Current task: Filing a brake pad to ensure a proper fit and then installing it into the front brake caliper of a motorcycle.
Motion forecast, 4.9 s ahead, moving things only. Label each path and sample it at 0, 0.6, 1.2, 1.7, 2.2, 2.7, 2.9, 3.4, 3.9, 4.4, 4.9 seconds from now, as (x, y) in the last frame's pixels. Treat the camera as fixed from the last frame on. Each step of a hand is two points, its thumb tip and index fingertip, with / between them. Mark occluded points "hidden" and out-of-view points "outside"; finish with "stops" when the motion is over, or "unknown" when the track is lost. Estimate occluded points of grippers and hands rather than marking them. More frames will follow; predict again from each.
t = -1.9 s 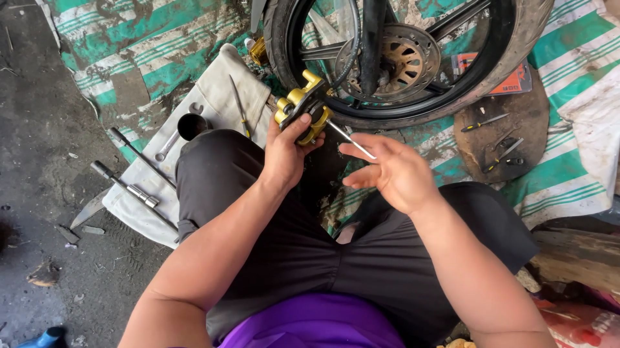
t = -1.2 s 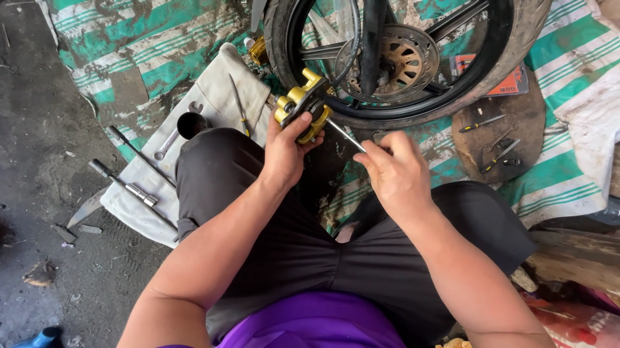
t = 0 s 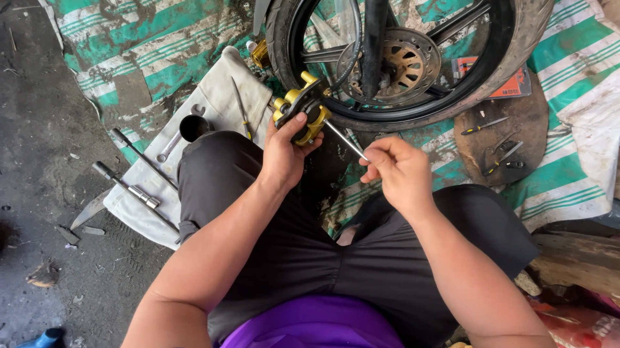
gold and black brake caliper: (302, 107) (304, 107) (306, 113) (307, 114) (309, 114) (307, 112) (313, 114) (306, 111) (305, 111) (306, 112) (300, 111)
left hand: (303, 113)/(294, 111) (307, 113)/(297, 111) (308, 110)/(301, 111) (307, 110)/(304, 117) (310, 113)/(305, 118) (310, 110)/(303, 116) (316, 113)/(306, 116) (303, 107)/(300, 114) (305, 111)/(304, 116) (308, 110)/(302, 115) (301, 108)/(295, 113)
right hand: (369, 151)/(367, 150) (368, 157)/(369, 145) (363, 162)/(355, 149) (369, 153)/(368, 146) (373, 155)/(369, 144) (368, 166)/(365, 141) (385, 140)/(369, 141) (369, 153)/(366, 145) (365, 159)/(364, 145) (377, 152)/(371, 139) (381, 157)/(367, 153)

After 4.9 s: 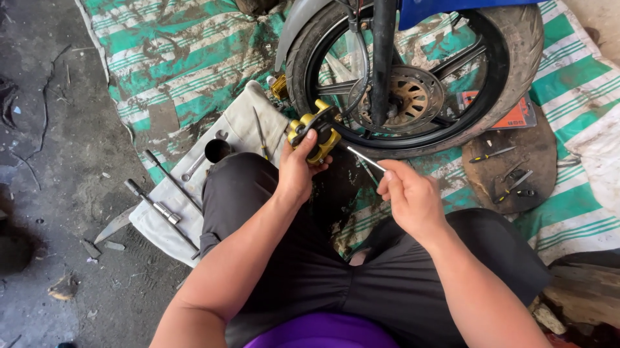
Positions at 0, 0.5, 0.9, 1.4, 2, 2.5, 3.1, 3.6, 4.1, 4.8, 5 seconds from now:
silver L-shaped hex key: (368, 160) (342, 174) (342, 177) (339, 177) (338, 178) (339, 175) (333, 169) (342, 176) (340, 181) (335, 173) (336, 174)
right hand: (388, 173)/(375, 170) (360, 190)/(354, 178) (355, 195)/(347, 180) (338, 209)/(336, 181) (350, 191)/(347, 186) (351, 184)/(334, 198) (342, 207)/(330, 171) (359, 180)/(345, 173) (338, 198)/(344, 179) (344, 210)/(337, 173) (340, 212)/(337, 179)

